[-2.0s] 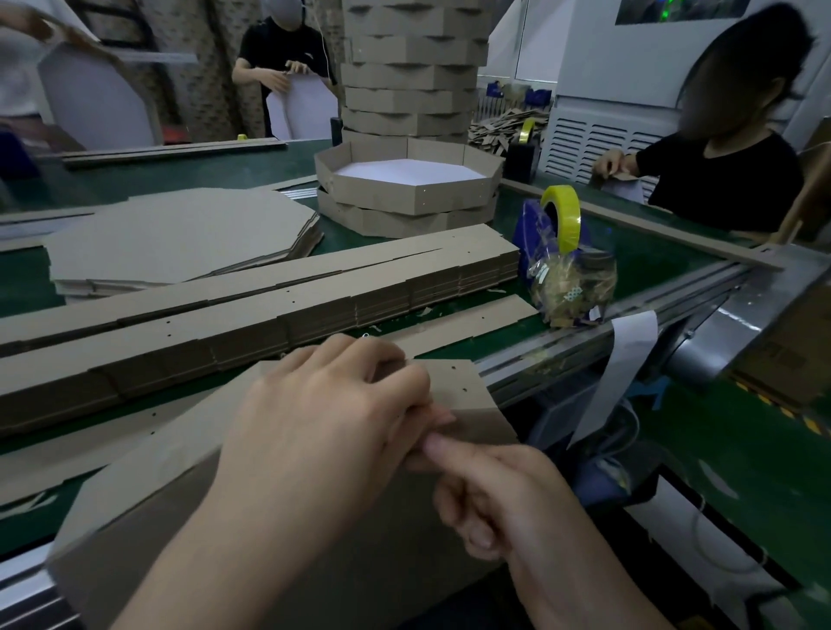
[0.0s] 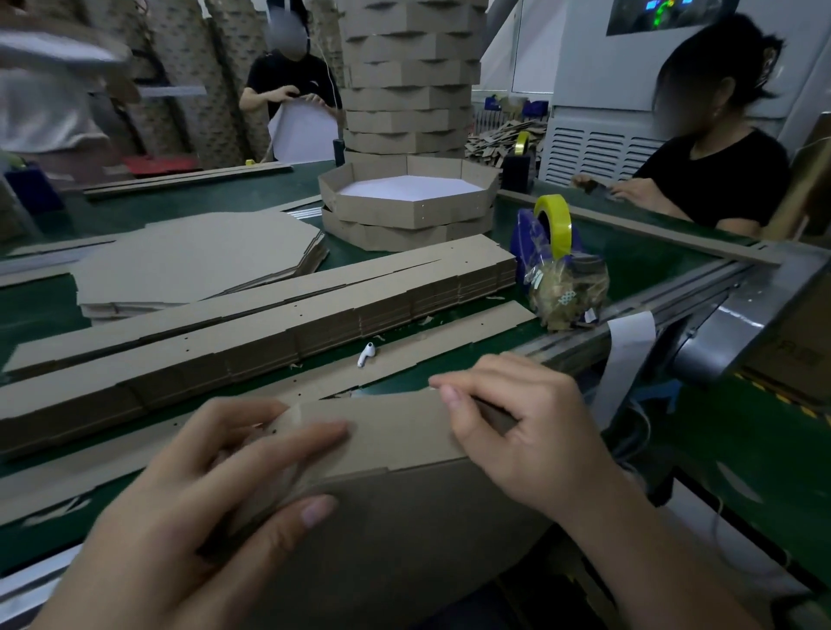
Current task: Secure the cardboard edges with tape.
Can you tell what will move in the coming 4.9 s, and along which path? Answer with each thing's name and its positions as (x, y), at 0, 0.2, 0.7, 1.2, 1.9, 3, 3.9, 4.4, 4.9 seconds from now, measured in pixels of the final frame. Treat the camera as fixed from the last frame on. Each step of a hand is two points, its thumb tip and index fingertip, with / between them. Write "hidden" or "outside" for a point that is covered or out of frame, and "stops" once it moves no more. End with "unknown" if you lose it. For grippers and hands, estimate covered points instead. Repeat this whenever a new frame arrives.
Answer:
octagonal cardboard tray: (357, 533) (361, 538) (366, 529) (347, 540) (345, 549) (343, 549) (324, 557) (332, 561) (349, 562)
piece of clear tape: hidden hidden hidden hidden hidden (590, 302) (422, 416) (422, 430) (441, 433)
left hand: (360, 591)/(376, 478) (397, 463)/(419, 420) (403, 438)/(419, 413) (397, 433)/(413, 403) (401, 434)/(417, 402) (410, 433)/(413, 410) (399, 430)/(395, 412) (398, 438)/(427, 409) (465, 424)/(418, 439)
right hand: (447, 381)/(432, 387) (422, 377)/(413, 383) (445, 371)/(456, 407) (601, 228)/(592, 234) (578, 240)/(572, 244) (604, 300)/(597, 326) (434, 408)/(423, 437) (426, 442)/(415, 466) (455, 454)/(450, 513)

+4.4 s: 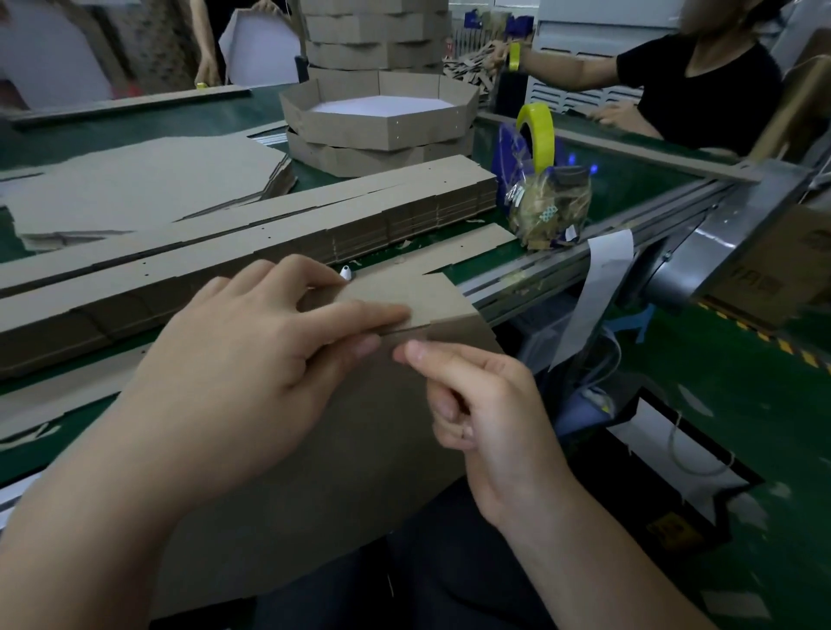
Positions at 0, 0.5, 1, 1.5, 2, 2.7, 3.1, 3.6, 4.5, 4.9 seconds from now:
octagonal cardboard tray: (312, 455) (329, 455) (342, 463) (359, 436) (335, 452) (333, 458) (341, 448) (354, 435) (343, 436) (331, 456)
piece of clear tape: (399, 331) (418, 333) hidden hidden hidden hidden hidden hidden hidden hidden
piece of clear tape: hidden hidden hidden hidden hidden hidden hidden hidden (529, 205) (422, 328)
left hand: (373, 333)/(403, 312) (442, 321)/(395, 341) (391, 387)/(385, 317) (413, 367)/(419, 255) (380, 377)/(407, 315) (406, 342)/(423, 321) (409, 339)/(426, 318) (416, 334)/(430, 313) (415, 338)/(418, 320) (398, 368)/(395, 330)
right hand: (403, 344)/(392, 367) (433, 353)/(429, 410) (482, 311)/(449, 282) (543, 262)/(490, 291) (469, 316)/(458, 292) (576, 160)/(566, 162) (557, 152)/(565, 165) (568, 155)/(572, 148) (525, 212)/(524, 219) (441, 337)/(422, 354)

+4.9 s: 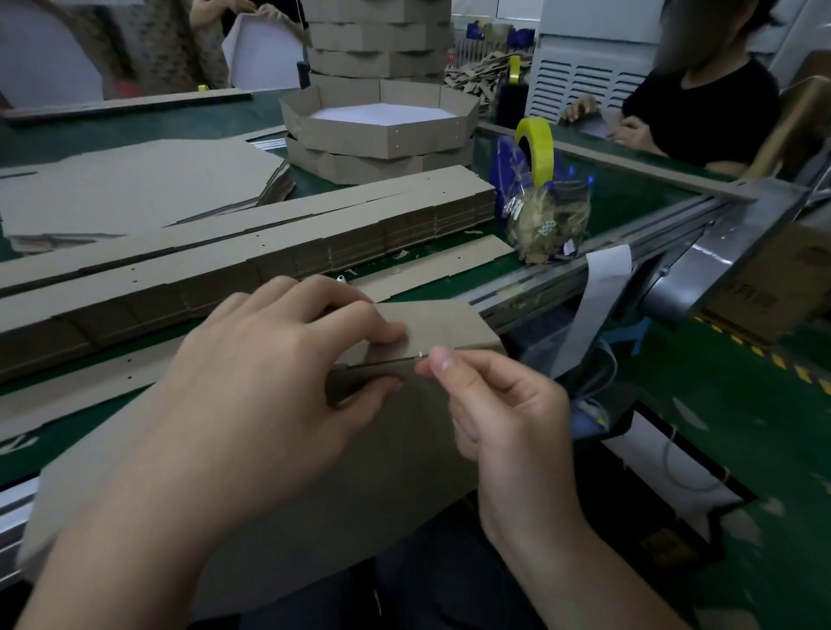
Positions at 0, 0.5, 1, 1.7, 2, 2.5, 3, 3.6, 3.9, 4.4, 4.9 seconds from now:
octagonal cardboard tray: (318, 481) (323, 483) (337, 483) (250, 501) (187, 516) outside outside outside outside outside (326, 568)
long cardboard strip: (244, 218) (244, 218) (244, 218) (244, 218) (244, 218) (265, 220) (256, 216) (107, 74) outside (526, 71) (508, 212)
left hand: (390, 388)/(388, 347) (390, 388)/(410, 324) (433, 352)/(400, 371) (341, 369)/(312, 369) (258, 397)/(236, 357) outside outside outside unknown
right hand: (435, 358)/(415, 375) (433, 357)/(412, 392) (405, 386)/(420, 427) (436, 331)/(424, 369) (329, 220)/(320, 252) (99, 254)/(114, 229) (80, 245)/(87, 213) outside outside (508, 47)/outside (529, 255)/(477, 165)

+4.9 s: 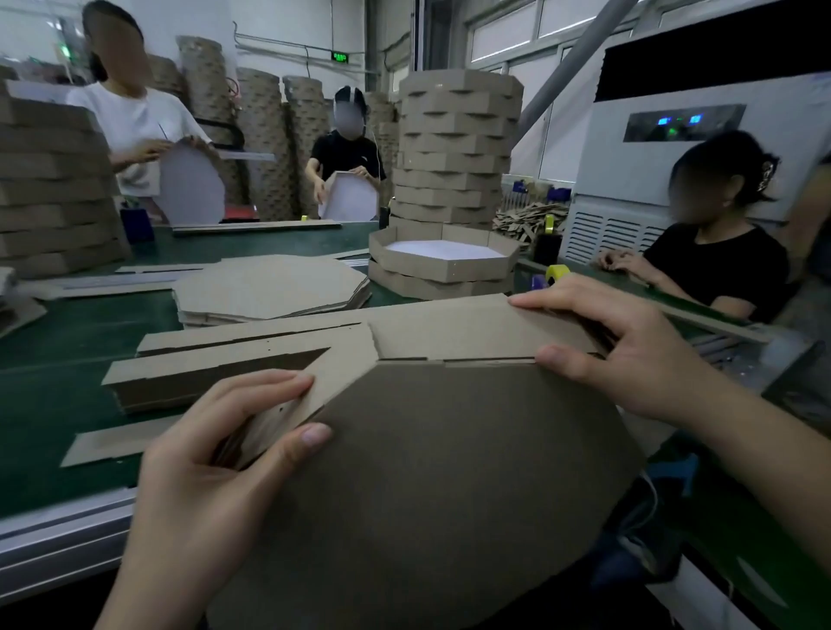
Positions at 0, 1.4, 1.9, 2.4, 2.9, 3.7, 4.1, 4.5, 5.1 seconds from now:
octagonal cardboard tray: (415, 500) (381, 481) (372, 476) (370, 468) (383, 460) stops
long cardboard strip: (532, 327) (440, 383) (438, 392) (432, 390) (443, 387) stops
piece of clear tape: hidden hidden hidden hidden hidden hidden hidden (586, 326) (526, 327)
left hand: (321, 436)/(317, 387) (341, 406)/(360, 360) (390, 401)/(407, 374) (404, 392)/(412, 379) (411, 391)/(418, 375) (409, 391)/(420, 374) (409, 395)/(424, 372) (411, 395)/(425, 372) (418, 393)/(419, 385)
right hand: (535, 346)/(510, 300) (453, 409)/(430, 338) (449, 411)/(427, 348) (444, 403)/(424, 351) (595, 293)/(593, 311) (587, 301)/(590, 300) (594, 309)/(599, 312) (595, 329)/(603, 338) (525, 341)/(524, 345)

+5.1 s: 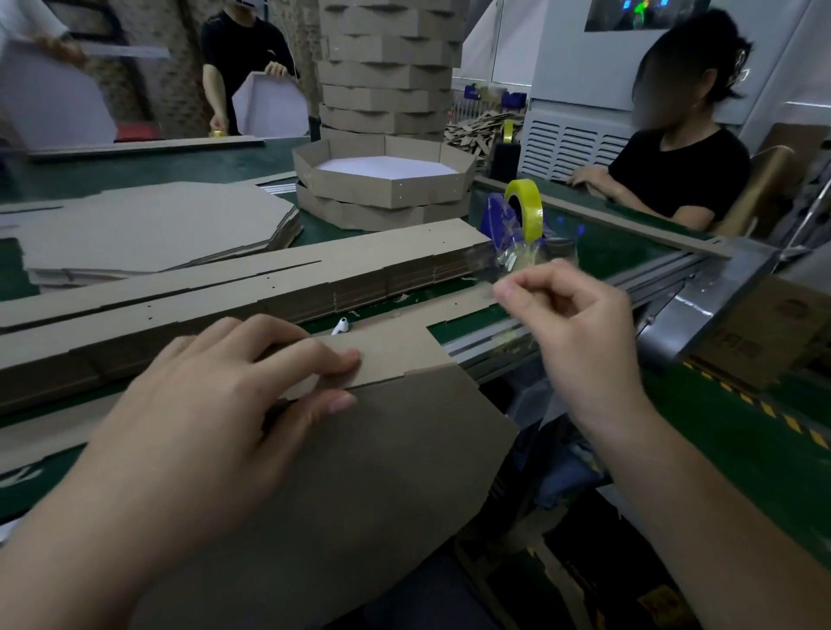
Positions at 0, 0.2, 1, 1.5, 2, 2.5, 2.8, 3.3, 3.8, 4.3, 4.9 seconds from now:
octagonal cardboard tray: (299, 487) (290, 500) (291, 503) (302, 512) (321, 522) (309, 501) (332, 479) (339, 475) (345, 466) (346, 467) (329, 482)
long cardboard strip: (392, 353) (385, 353) (388, 359) (405, 359) (404, 367) (391, 373) (433, 369) (442, 367) (445, 364) (446, 361) (446, 371)
piece of clear tape: (493, 269) (372, 370) (369, 385) (382, 386) hidden hidden hidden hidden hidden hidden hidden
piece of clear tape: hidden hidden hidden hidden hidden hidden hidden hidden hidden (558, 271) (386, 343)
left hand: (344, 387)/(350, 363) (333, 388)/(344, 364) (328, 396)/(369, 367) (384, 377)/(360, 392) (376, 436)/(376, 376) (345, 446)/(317, 340) (393, 426)/(382, 329) (391, 425)/(380, 325) (390, 424)/(385, 323) (389, 416)/(386, 323) (379, 415)/(348, 322)
right hand: (492, 288)/(491, 293) (382, 389)/(380, 401) (383, 397)/(362, 423) (374, 422)/(385, 470) (409, 359)/(392, 315) (446, 401)/(433, 350) (492, 368)/(467, 339) (547, 231)/(548, 238) (560, 229)/(563, 230) (566, 268)/(570, 278) (401, 341)/(412, 357)

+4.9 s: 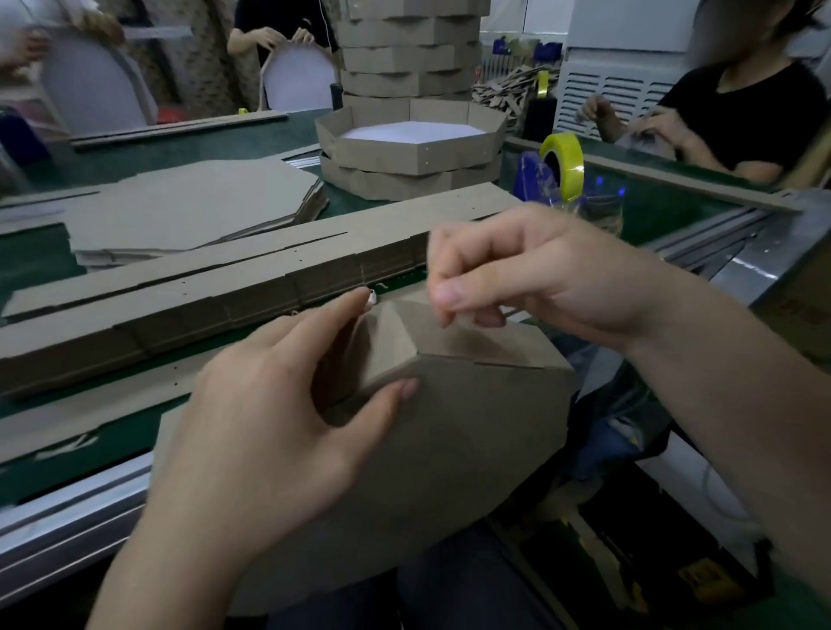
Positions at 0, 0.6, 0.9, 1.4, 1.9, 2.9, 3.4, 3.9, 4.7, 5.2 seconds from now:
octagonal cardboard tray: (364, 455) (356, 461) (363, 465) (350, 466) (356, 477) (360, 482) (365, 477) (354, 475) (347, 482) (346, 484)
long cardboard strip: (483, 342) (490, 348) (502, 353) (470, 332) (474, 332) (475, 327) (481, 326) (476, 325) (476, 335) (478, 337)
piece of clear tape: (418, 312) (408, 340) (420, 342) (393, 335) (393, 330) (392, 327) (396, 327) (391, 324) (395, 336) (401, 341)
piece of clear tape: hidden hidden hidden hidden hidden hidden hidden (606, 237) (373, 302) (382, 312)
left hand: (413, 388)/(378, 291) (408, 388)/(394, 363) (417, 387)/(397, 377) (399, 363)/(373, 362) (403, 363)/(377, 356) (398, 366)/(372, 360) (401, 357)/(375, 354) (400, 353)/(377, 351) (402, 359)/(333, 355) (406, 358)/(381, 326)
right hand: (434, 309)/(446, 327) (411, 345)/(441, 354) (423, 348)/(481, 364) (578, 168)/(580, 183) (585, 191)/(589, 196) (579, 186)/(587, 193) (606, 199)/(616, 199) (623, 223)/(631, 240) (386, 293)/(399, 302) (396, 304)/(416, 311)

